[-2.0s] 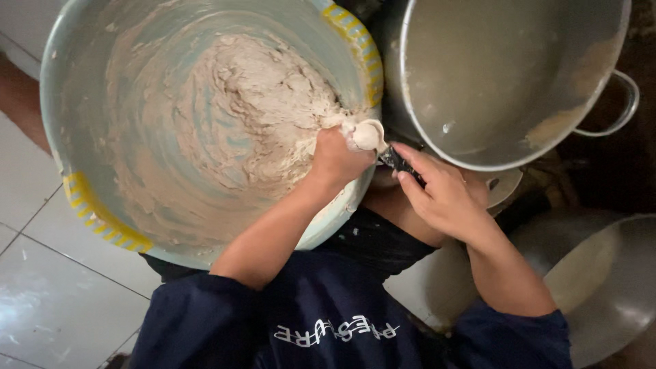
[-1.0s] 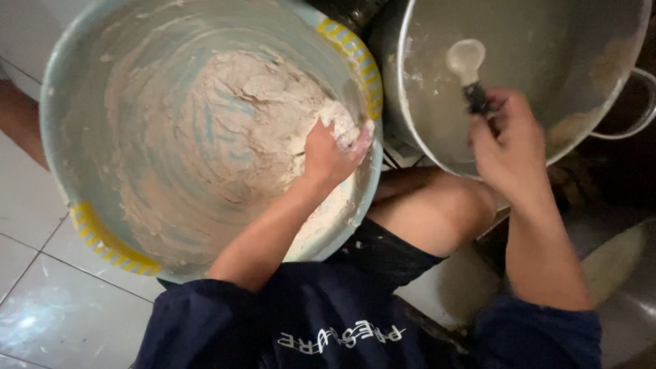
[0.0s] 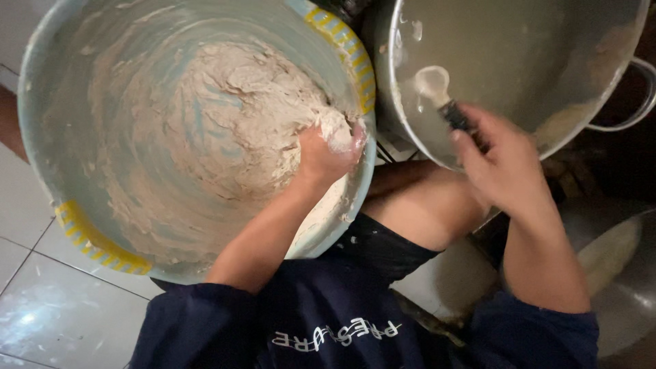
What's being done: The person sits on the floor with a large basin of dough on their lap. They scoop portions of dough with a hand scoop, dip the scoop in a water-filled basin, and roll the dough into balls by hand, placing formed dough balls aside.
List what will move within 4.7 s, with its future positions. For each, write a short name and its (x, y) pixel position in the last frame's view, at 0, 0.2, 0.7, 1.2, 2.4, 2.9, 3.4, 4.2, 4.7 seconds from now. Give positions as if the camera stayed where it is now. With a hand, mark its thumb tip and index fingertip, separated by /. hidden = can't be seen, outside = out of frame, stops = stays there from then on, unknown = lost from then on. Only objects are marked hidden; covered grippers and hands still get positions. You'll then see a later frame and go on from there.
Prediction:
small scoop with black handle: (449, 108) (397, 151) (418, 119) (480, 66) (421, 139) (398, 145) (451, 110) (435, 97) (481, 77)
mass of pale sticky dough: (264, 115) (266, 114) (279, 115) (262, 113) (265, 120) (264, 116) (258, 120) (279, 119) (274, 111)
left hand: (359, 126)/(350, 125) (376, 143)/(362, 131) (264, 68)/(220, 70) (358, 119)/(340, 101) (366, 129)/(356, 132) (351, 133)/(335, 117) (356, 130)/(347, 129) (261, 165)/(241, 157) (360, 133)/(349, 121)
right hand: (454, 139)/(452, 110) (416, 176)/(409, 141) (433, 148)/(426, 116) (478, 98)/(490, 73) (438, 162)/(429, 131) (419, 170)/(404, 140) (453, 143)/(449, 113) (443, 132)/(439, 103) (472, 105)/(490, 79)

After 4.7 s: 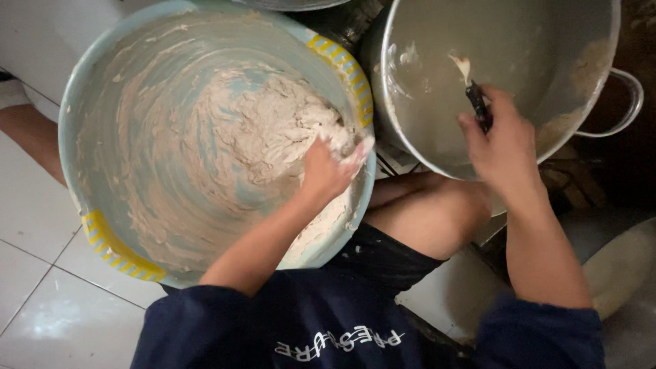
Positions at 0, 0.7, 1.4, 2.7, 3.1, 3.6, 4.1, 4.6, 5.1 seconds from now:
small scoop with black handle: (473, 90) (406, 153) (394, 164) (415, 144) (397, 162) (455, 133) (384, 177) (475, 104) (482, 106)
left hand: (362, 146)/(352, 136) (356, 152)/(335, 140) (375, 158)/(364, 152) (371, 142)/(362, 133) (367, 151)/(351, 134) (358, 147)/(348, 148) (372, 170)/(365, 159) (244, 172)/(233, 172) (350, 165)/(339, 161)
right hand: (466, 116)/(481, 92) (421, 175)/(413, 145) (411, 189)/(404, 156) (438, 166)/(427, 148) (420, 178)/(404, 159) (460, 160)/(454, 141) (399, 200)/(387, 173) (486, 128)/(488, 95) (493, 133)/(497, 106)

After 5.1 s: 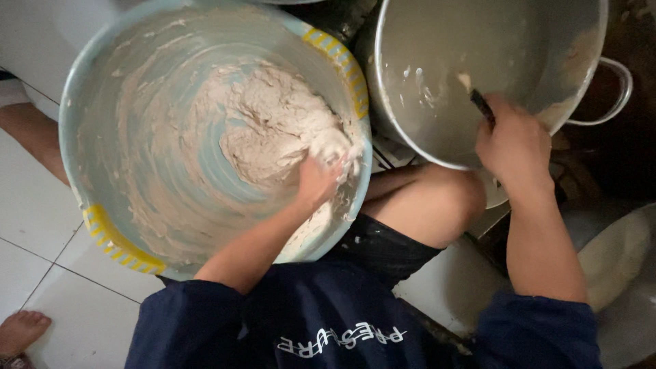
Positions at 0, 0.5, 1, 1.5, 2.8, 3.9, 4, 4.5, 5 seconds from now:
small scoop with black handle: (476, 96) (396, 156) (436, 133) (398, 159) (409, 155) (400, 156) (391, 159) (404, 125) (433, 65)
mass of pale sticky dough: (277, 125) (275, 122) (274, 123) (272, 120) (271, 121) (268, 121) (268, 121) (278, 125) (269, 114)
left hand: (348, 158)/(337, 154) (371, 152)/(361, 139) (343, 134)/(316, 130) (370, 146)/(359, 146) (375, 149)/(366, 140) (377, 150)/(362, 140) (373, 150)/(362, 140) (236, 126)/(231, 129) (339, 114)/(335, 107)
right hand: (487, 122)/(490, 96) (410, 180)/(406, 152) (444, 159)/(442, 131) (416, 180)/(410, 149) (430, 171)/(421, 151) (417, 178)/(412, 146) (406, 183)/(400, 151) (422, 145)/(408, 120) (441, 89)/(448, 64)

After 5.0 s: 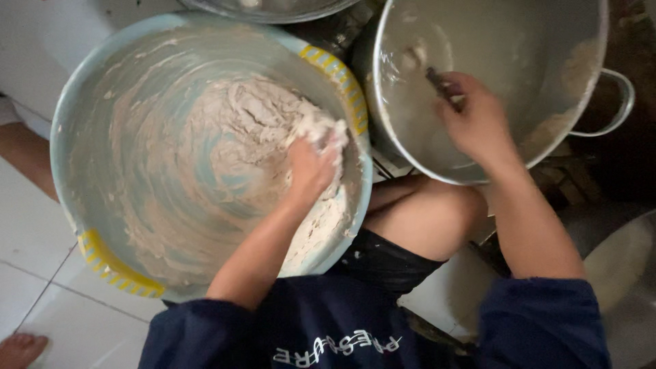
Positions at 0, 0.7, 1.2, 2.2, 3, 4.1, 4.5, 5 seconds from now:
small scoop with black handle: (433, 77) (387, 158) (447, 102) (461, 95) (383, 183) (386, 182) (453, 111) (444, 141)
mass of pale sticky dough: (266, 131) (265, 129) (263, 131) (285, 144) (273, 142) (266, 142) (290, 141) (271, 145)
left hand: (338, 129)/(333, 121) (361, 151)/(340, 150) (351, 142)/(344, 144) (302, 92)/(276, 85) (365, 171)/(352, 157) (352, 169)/(340, 157) (290, 135)/(272, 134) (370, 157)/(360, 152)
right hand: (441, 101)/(447, 76) (412, 177)/(394, 154) (457, 133)/(448, 105) (469, 116)/(477, 90) (401, 199)/(386, 179) (404, 200)/(388, 177) (458, 134)/(461, 99) (454, 165)/(456, 146)

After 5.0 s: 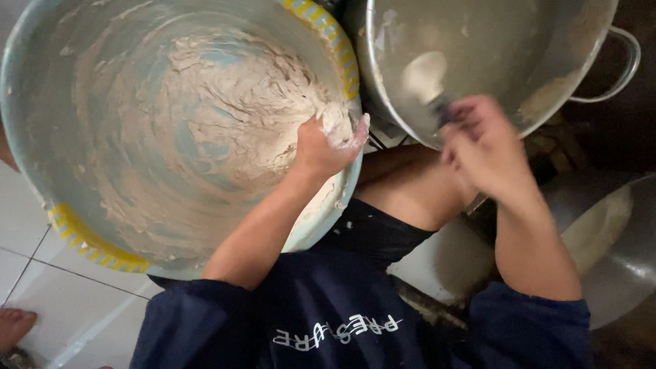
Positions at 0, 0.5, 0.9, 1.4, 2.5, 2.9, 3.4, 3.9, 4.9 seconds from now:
small scoop with black handle: (439, 105) (397, 141) (461, 91) (371, 156) (407, 107) (374, 126) (436, 68) (371, 137) (367, 147)
mass of pale sticky dough: (256, 108) (257, 109) (255, 111) (260, 114) (246, 98) (247, 103) (250, 104) stops
left hand: (362, 122)/(351, 117) (345, 125)/(319, 119) (340, 121)/(336, 118) (359, 141)/(348, 133) (362, 103)/(352, 92) (351, 116)/(330, 108) (341, 104)/(332, 99) (355, 127)/(345, 111) (354, 137)/(349, 127)
right hand: (448, 130)/(451, 110) (414, 160)/(401, 134) (466, 114)/(472, 84) (388, 178)/(373, 149) (425, 138)/(411, 118) (399, 149)/(381, 125) (445, 97)/(442, 68) (394, 156)/(376, 133) (385, 170)/(371, 137)

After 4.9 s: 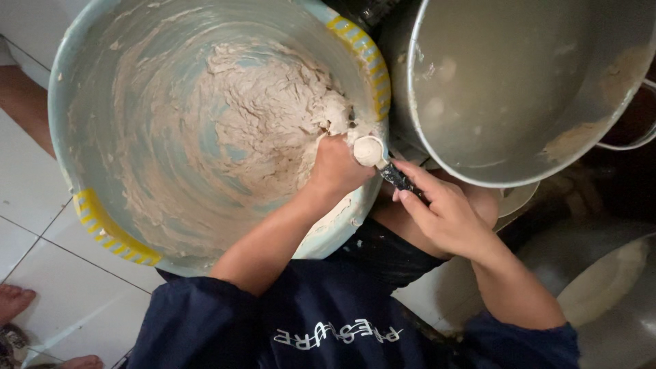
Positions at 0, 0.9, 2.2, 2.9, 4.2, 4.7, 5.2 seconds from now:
small scoop with black handle: (388, 170) (464, 110) (422, 161) (471, 144) (498, 108) (410, 172) (470, 147)
mass of pale sticky dough: (279, 111) (283, 130) stops
left hand: (374, 158)/(370, 148) (355, 133)/(327, 140) (385, 151)/(376, 135) (359, 137)/(340, 123) (359, 139)/(344, 131) (385, 166)/(378, 152) (355, 147)/(341, 136)
right hand: (404, 196)/(393, 161) (457, 138)/(470, 109) (438, 183)/(430, 160) (477, 171)/(486, 137) (501, 135)/(510, 110) (423, 193)/(423, 167) (476, 171)/(485, 145)

